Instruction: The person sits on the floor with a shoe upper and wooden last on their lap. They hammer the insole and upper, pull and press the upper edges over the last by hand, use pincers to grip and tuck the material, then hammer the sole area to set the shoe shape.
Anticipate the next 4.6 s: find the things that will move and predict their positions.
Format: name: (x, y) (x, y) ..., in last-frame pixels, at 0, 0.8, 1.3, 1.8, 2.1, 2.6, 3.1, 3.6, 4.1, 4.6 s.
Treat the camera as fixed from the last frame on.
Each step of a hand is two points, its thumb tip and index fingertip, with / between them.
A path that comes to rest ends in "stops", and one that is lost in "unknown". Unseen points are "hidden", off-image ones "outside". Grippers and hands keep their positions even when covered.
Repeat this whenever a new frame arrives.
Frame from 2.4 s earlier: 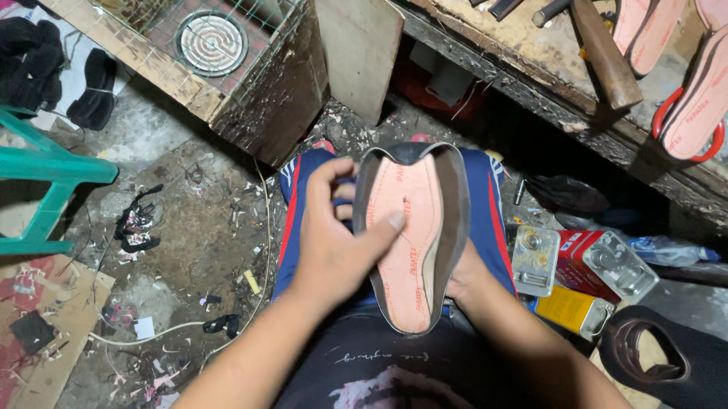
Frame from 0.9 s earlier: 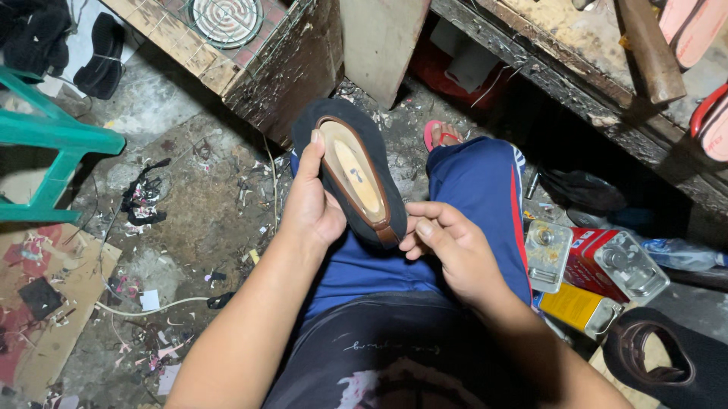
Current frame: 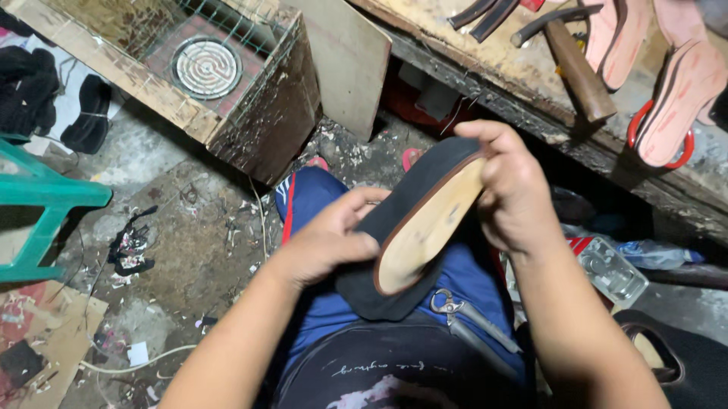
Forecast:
black shoe upper on wooden last: (415, 227) (422, 280) (395, 242) (338, 199) (344, 213) (380, 216) (391, 192) (379, 201) (375, 212) (391, 190)
metal pincers with grey handles: (469, 322) (469, 322) (469, 322) (469, 322) (469, 322) (469, 322) (457, 317) (480, 257) (441, 226) (434, 181)
left hand: (376, 245)/(397, 199) (416, 316)/(438, 255) (381, 235)/(396, 207) (264, 174)/(311, 159) (220, 196)/(295, 168) (315, 205)/(310, 190) (407, 203)/(404, 160) (407, 222)/(411, 182) (405, 231)/(415, 191) (414, 190)/(414, 165)
right hand: (494, 167)/(462, 134) (463, 286)/(435, 224) (435, 241)/(439, 183) (437, 231)/(421, 227) (461, 216)/(450, 214) (471, 211)/(455, 213) (463, 342)/(478, 324) (480, 305)/(450, 269) (450, 264)/(450, 230) (426, 212)/(441, 193)

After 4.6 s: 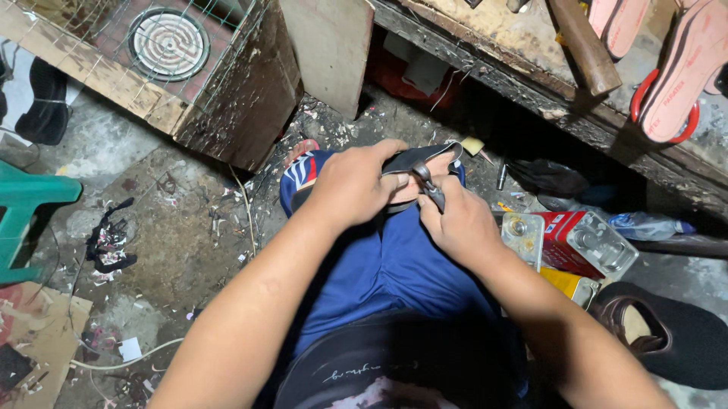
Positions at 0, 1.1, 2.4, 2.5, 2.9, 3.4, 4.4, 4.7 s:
black shoe upper on wooden last: (381, 178) (377, 180) (409, 197) (410, 204) (406, 212) (350, 189) stops
metal pincers with grey handles: (432, 191) (451, 188) (548, 325) (546, 325) (494, 313) (342, 231) (326, 264) (330, 258)
left hand: (405, 177)/(404, 150) (406, 184)/(397, 161) (405, 222)/(414, 176) (400, 239)/(415, 189) (397, 247)/(401, 201) (308, 210)/(297, 191) (312, 236)/(321, 204) (327, 217)/(328, 186)
right hand: (418, 199)/(433, 178) (438, 238)/(443, 205) (459, 268)/(435, 230) (458, 275)/(429, 234) (430, 290)/(416, 271) (346, 234)/(363, 209) (362, 255)/(377, 246) (362, 252)/(375, 245)

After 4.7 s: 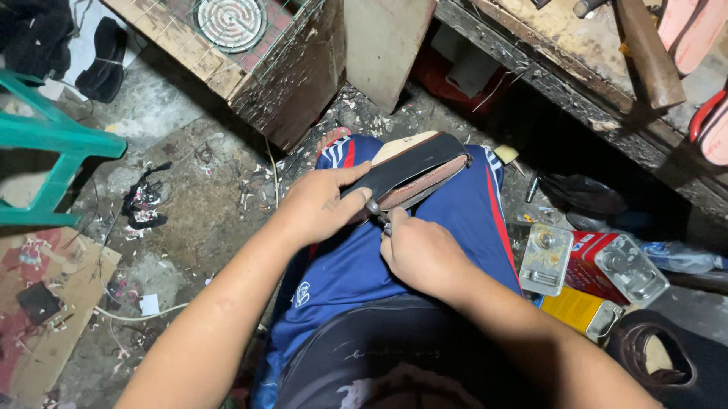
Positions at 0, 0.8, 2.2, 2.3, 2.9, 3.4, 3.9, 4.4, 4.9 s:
black shoe upper on wooden last: (392, 174) (370, 181) (338, 174) (341, 175) (372, 208) (348, 195) (369, 190) (397, 194) (412, 228)
metal pincers with grey handles: (382, 218) (461, 194) (439, 247) (438, 245) (432, 246) (480, 288) (486, 301) (492, 316) (492, 316)
left hand: (362, 197)/(366, 167) (315, 179)/(295, 155) (307, 126)/(327, 125) (308, 129)/(330, 128) (356, 168)/(367, 156) (314, 150)/(329, 152) (328, 151)/(340, 148) (348, 171)/(364, 156) (359, 209)/(386, 156)
right hand: (389, 237)/(402, 233) (447, 157)/(434, 160) (415, 265)/(415, 244) (416, 259)/(414, 241) (422, 240)/(415, 232) (465, 311)/(462, 271) (446, 276)/(467, 215) (468, 252)/(472, 204) (490, 240)/(426, 205)

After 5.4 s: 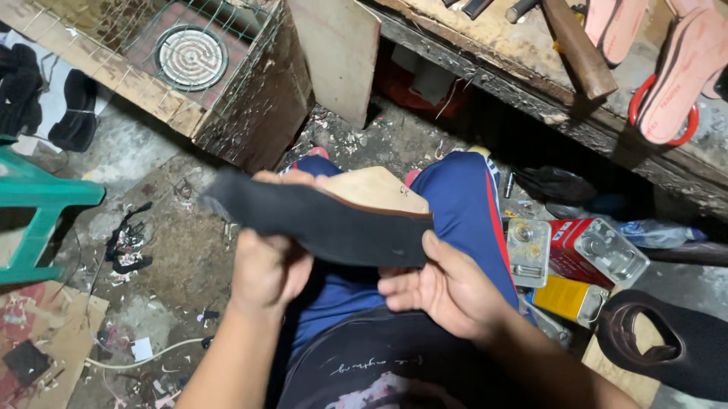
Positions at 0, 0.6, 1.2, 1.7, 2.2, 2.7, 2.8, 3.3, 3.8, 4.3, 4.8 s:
black shoe upper on wooden last: (330, 216) (428, 212) (431, 245) (387, 196) (413, 192) (407, 208) (407, 210) (404, 213) (413, 194) (405, 198) (404, 192)
metal pincers with grey handles: (468, 317) (468, 317) (460, 311) (455, 307) (497, 269) (490, 218) (491, 217) (496, 217) (482, 198) (465, 201) (457, 204)
left hand: (283, 218)/(288, 195) (418, 276)/(442, 293) (416, 285)/(441, 268) (395, 215)/(382, 173) (441, 202)/(437, 160) (441, 221)/(443, 168) (443, 224)/(446, 170) (445, 225)/(450, 175) (432, 204)/(446, 164) stops
right hand: (430, 228)/(383, 242) (481, 199)/(430, 131) (433, 171)/(410, 159) (440, 312)/(461, 272) (486, 287)/(465, 261) (476, 240)/(487, 228) (478, 237)/(492, 211) (482, 236)/(499, 209) (458, 215)/(460, 221) (460, 216)/(477, 201) (451, 217)/(462, 205)

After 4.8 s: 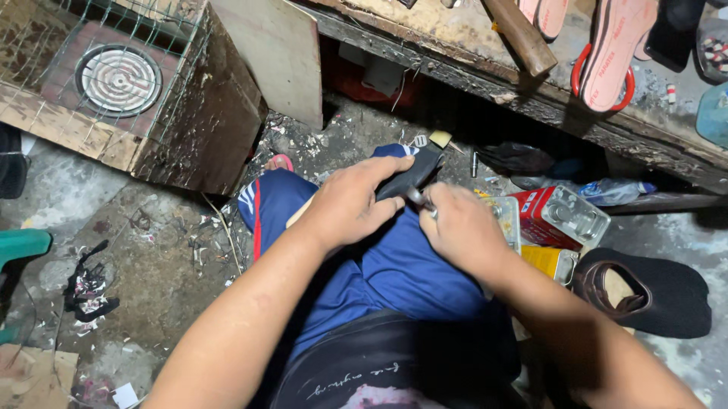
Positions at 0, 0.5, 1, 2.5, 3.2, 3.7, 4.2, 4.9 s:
black shoe upper on wooden last: (370, 195) (364, 205) (367, 202) (369, 206) (373, 206) (372, 204) (374, 217) (374, 220)
metal pincers with grey handles: (423, 202) (421, 209) (430, 200) (426, 211) (438, 206) (432, 202) (443, 218) (447, 224)
left hand: (398, 206)/(406, 162) (401, 197)/(393, 161) (402, 198)/(399, 161) (414, 194)/(415, 166) (414, 197)/(412, 168) (422, 187)/(417, 170) (425, 208)/(421, 179) (434, 211)/(425, 186)
right hand: (422, 211)/(430, 197) (421, 229)/(420, 206) (422, 206)/(432, 195) (426, 233)/(439, 214) (427, 215)/(438, 207) (437, 229)/(450, 212) (452, 248)/(461, 234) (462, 250)/(466, 233)

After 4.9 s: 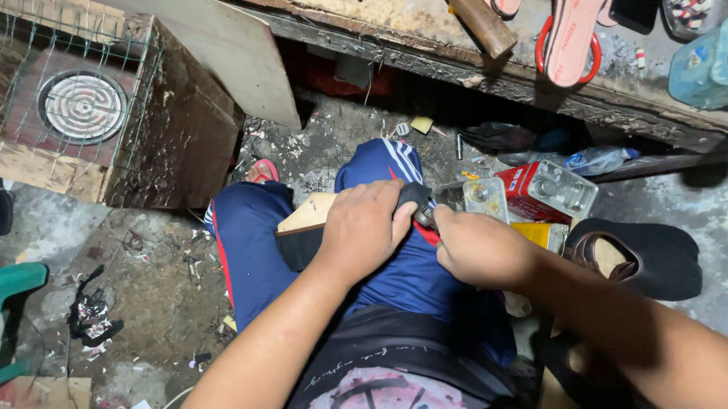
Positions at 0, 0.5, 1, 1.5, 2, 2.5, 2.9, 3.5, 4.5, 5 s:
black shoe upper on wooden last: (350, 224) (352, 220) (352, 217) (356, 222) (355, 218) (355, 205) (361, 211) (358, 212) (363, 200) (360, 202)
metal pincers with grey handles: (428, 217) (430, 210) (418, 213) (426, 223) (427, 211) (409, 207) (424, 207) (421, 240) (422, 296) (422, 296)
wooden-handled cobbler's hammer: (482, 24) (482, 24) (482, 24) (482, 24) (482, 24) (482, 24) (482, 24) (482, 24) (456, 4) (494, 157)
left hand: (410, 208)/(399, 184) (409, 202)/(399, 180) (409, 195)/(405, 180) (412, 210)/(407, 184) (408, 202)/(403, 180) (400, 188)/(397, 167) (401, 198)/(401, 172) (403, 197)/(402, 178) (401, 206)/(403, 193) (403, 209)/(400, 198)
right hand: (444, 242)/(448, 224) (431, 228)/(438, 217) (429, 235)/(436, 224) (421, 240)/(430, 227) (423, 232)/(420, 217) (404, 221)/(417, 207) (422, 231)/(423, 222) (391, 258)/(408, 257) (446, 46)/(480, 13) (477, 194)/(472, 177)

